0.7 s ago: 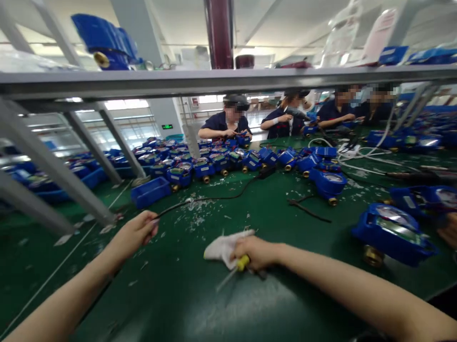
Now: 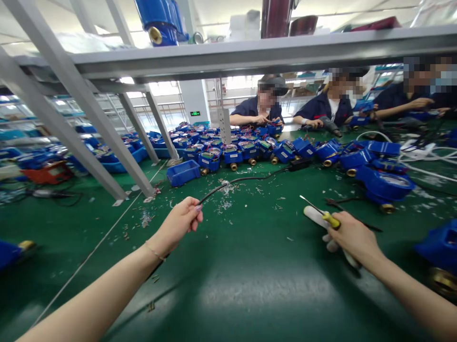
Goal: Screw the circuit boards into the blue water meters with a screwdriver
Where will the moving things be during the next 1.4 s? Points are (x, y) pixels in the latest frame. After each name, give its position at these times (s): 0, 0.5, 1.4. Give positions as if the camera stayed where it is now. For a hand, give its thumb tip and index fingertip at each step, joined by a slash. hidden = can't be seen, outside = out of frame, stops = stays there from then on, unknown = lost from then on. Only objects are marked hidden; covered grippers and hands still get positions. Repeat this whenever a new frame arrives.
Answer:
yellow-handled screwdriver: (326, 217) (274, 220) (184, 226)
white work glove: (325, 228) (269, 222) (177, 212)
black power cable: (225, 185) (207, 184) (211, 194)
left hand: (204, 206)/(201, 210) (186, 193)/(183, 196) (177, 201)/(181, 197)

